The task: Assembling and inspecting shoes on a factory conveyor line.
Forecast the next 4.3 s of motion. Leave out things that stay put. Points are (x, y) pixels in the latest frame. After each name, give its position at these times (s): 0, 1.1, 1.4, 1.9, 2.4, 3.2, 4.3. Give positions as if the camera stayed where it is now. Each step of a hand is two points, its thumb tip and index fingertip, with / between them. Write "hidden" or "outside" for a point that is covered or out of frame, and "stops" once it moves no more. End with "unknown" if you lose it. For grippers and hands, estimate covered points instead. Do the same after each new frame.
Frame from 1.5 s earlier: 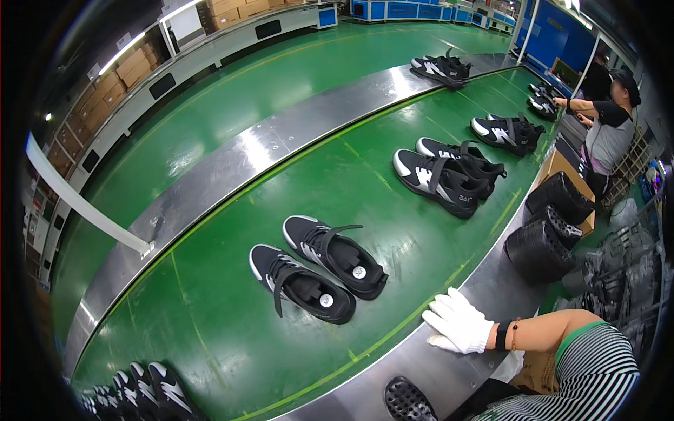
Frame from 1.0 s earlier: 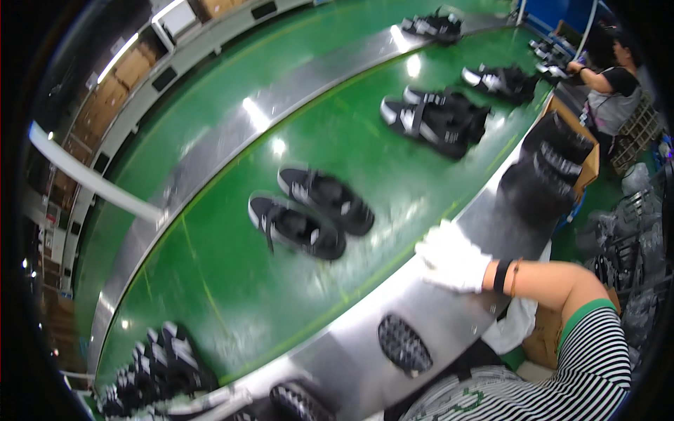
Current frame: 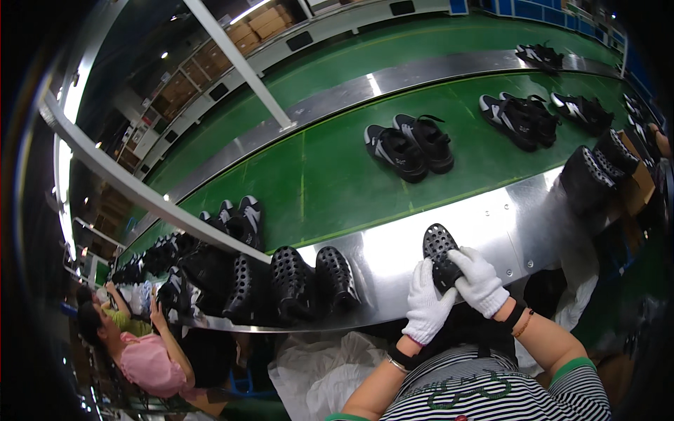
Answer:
black and grey strap sneaker (left foot): (395, 154) (389, 153) (430, 213) (441, 229) (453, 247) (442, 237) (438, 216)
black and grey strap sneaker (right foot): (424, 142) (411, 131) (461, 187) (501, 213) (482, 199) (482, 219) (492, 220)
small stack of black perforated shoe inserts: (442, 256) (378, 258) stops
left hand: (453, 289)/(429, 260) (417, 293)/(402, 273) (409, 301)/(393, 284) (463, 277)/(447, 242) (441, 234)/(436, 227) (431, 234)/(430, 220) (495, 268)/(490, 253)
right hand: (462, 278)/(452, 255) (406, 170)/(409, 158) (470, 243)/(474, 225) (479, 271)/(467, 243) (462, 226)/(460, 221) (491, 268)/(492, 255) (604, 204)/(596, 194)

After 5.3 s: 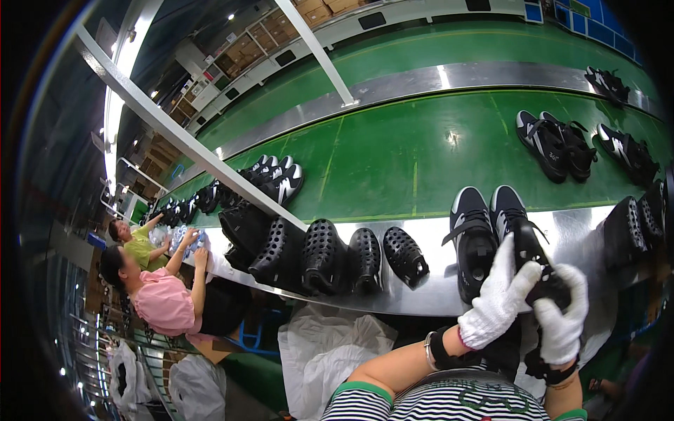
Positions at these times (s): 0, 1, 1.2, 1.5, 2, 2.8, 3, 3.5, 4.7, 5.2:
black and grey strap sneaker (right foot): (512, 226) (515, 258) (518, 255) (517, 238) (519, 239) (515, 262) (513, 263) (514, 245) (517, 240) (517, 240)
small stack of black perforated shoe inserts: (405, 256) (405, 256) (405, 256) (405, 256) (405, 256) (405, 256) (405, 256) (405, 256) (413, 253) (665, 216)
black perforated shoe insert: (537, 263) (559, 274) (544, 266) (527, 257) hidden hidden hidden hidden hidden hidden
left hand: (531, 268)/(512, 234) (521, 241)/(517, 235) (528, 248)/(524, 240) (519, 251)/(519, 241) (527, 266)/(530, 260) (491, 277)/(509, 260) (494, 275)/(510, 258) (482, 289)/(492, 269) (391, 299)/(373, 287) (406, 308)/(392, 296)
right hand: (539, 305)/(559, 268) (559, 289)/(568, 264) (537, 277)/(543, 256) (518, 274)/(530, 251) (522, 252)/(526, 245) (536, 262)/(534, 259) (521, 279)/(519, 278) (536, 255)/(536, 233) (421, 267)/(419, 254) unknown

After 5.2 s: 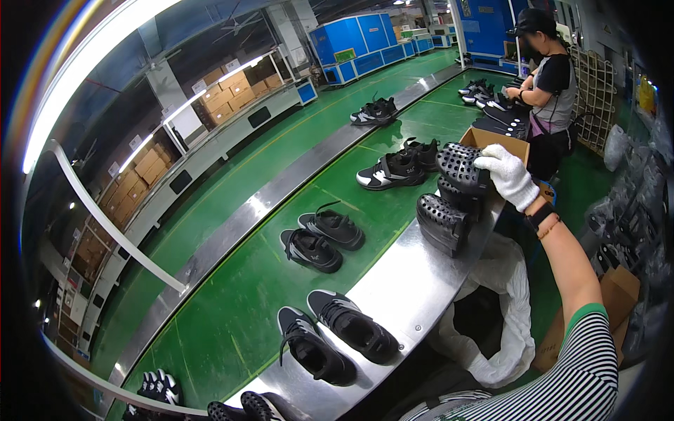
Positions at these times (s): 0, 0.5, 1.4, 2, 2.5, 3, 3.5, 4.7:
black and grey strap sneaker (left foot): (316, 347) (316, 347) (316, 347) (316, 347) (316, 347) (324, 357) (312, 366) (315, 370)
black perforated shoe insert: (260, 407) (260, 407) (254, 412) outside (360, 358) (326, 365) hidden hidden
left hand: outside outside outside outside/(268, 420) (310, 358)/(296, 348) (325, 359)/(319, 347) (326, 378)/(314, 364) (321, 387)/(320, 382)
right hand: (491, 166)/(479, 162) (485, 174)/(474, 161) outside/(275, 411) outside (382, 365)/(375, 337) (335, 377)/(337, 350) (330, 374)/(326, 351) (326, 362)/(318, 355)

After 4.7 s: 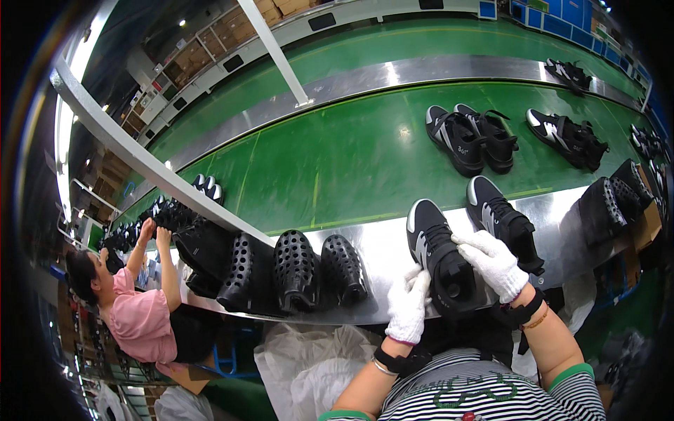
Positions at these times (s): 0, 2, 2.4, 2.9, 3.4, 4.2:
black and grey strap sneaker (left foot): (440, 256) (351, 174) stops
black and grey strap sneaker (left foot): (454, 140) (454, 140) (436, 170) (558, 230) stops
black and grey strap sneaker (right foot): (488, 137) (460, 132) (463, 160) (480, 234) (480, 234) (490, 228)
stack of black perforated shoe inserts: hidden (609, 193) (609, 193) (609, 193) (600, 208) (560, 222)
black perforated shoe insert: hidden hidden hidden hidden (602, 203) (560, 216)
left hand: (424, 277)/(420, 269) (421, 296)/(407, 275) (413, 282)/(403, 265) (427, 277)/(418, 262) (475, 284)/(473, 263) (501, 281)/(505, 259)
right hand: (464, 255)/(458, 243) (466, 168)/(461, 140) (441, 197)/(447, 193) (602, 236)/(607, 222) (594, 223)/(615, 211) (555, 247)/(576, 229)

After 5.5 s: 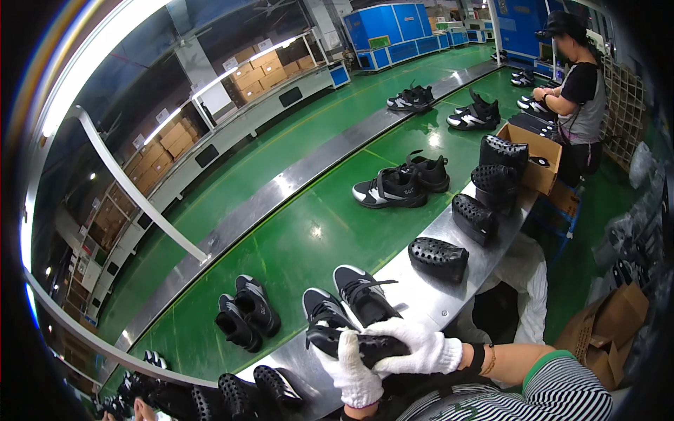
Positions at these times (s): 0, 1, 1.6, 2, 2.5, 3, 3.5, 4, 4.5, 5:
black and grey strap sneaker (right foot): (365, 298) (382, 318) (377, 310) (377, 311) (377, 311) (380, 315) (379, 325) (370, 327) (363, 307) (363, 307)
black perforated shoe insert: (356, 345) (399, 312) (377, 307) hidden hidden hidden hidden hidden hidden hidden
left hand: (345, 333)/(328, 321) (372, 303)/(361, 304) (369, 293)/(368, 300) (371, 296)/(370, 299) (362, 294)/(365, 299) (378, 318)/(365, 306) (360, 341)/(364, 328) (359, 344)/(358, 330) (300, 404)/(269, 401) (299, 411)/(274, 404)
right hand: (380, 367)/(369, 332) (406, 318)/(409, 295) (386, 320)/(382, 297) (379, 323)/(387, 295) (374, 310)/(375, 289) (390, 311)/(384, 301) (396, 309)/(392, 308) (398, 336)/(393, 321) (347, 352)/(332, 343) (295, 398)/(285, 386)

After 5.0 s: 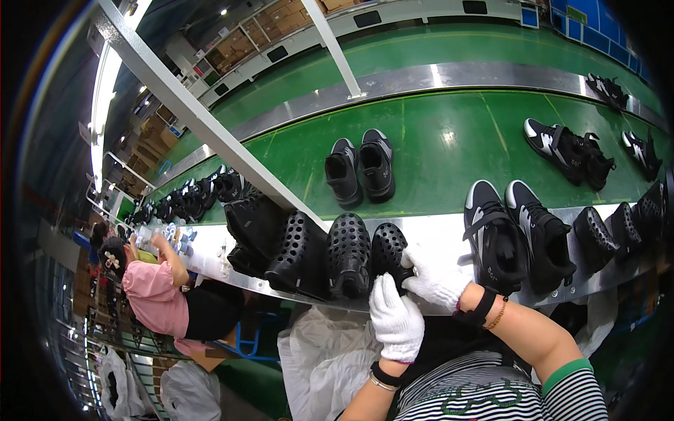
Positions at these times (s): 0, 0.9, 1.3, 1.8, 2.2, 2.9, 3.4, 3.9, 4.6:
black and grey strap sneaker (left foot): (495, 237) (495, 237) (495, 237) (495, 237) (495, 237) (498, 247) (487, 247) (488, 245) (489, 251)
black perforated shoe insert: (391, 253) (390, 252) (391, 252) (415, 285) (511, 266) (516, 260) hidden hidden hidden
left hand: (401, 296)/(385, 275) (393, 298)/(371, 282) (393, 298)/(371, 282) (408, 298)/(396, 279) (479, 272)/(484, 253) (500, 244)/(502, 230) (492, 245)/(495, 231) (492, 261)/(499, 237) (463, 269)/(463, 252)
right hand: (408, 279)/(407, 261) (406, 278)/(406, 258) (412, 272)/(410, 256) (453, 331)/(453, 300) (521, 302)/(536, 257) (521, 279)/(535, 254) (486, 259)/(502, 236) (508, 239)/(503, 227) (507, 240)/(499, 233)

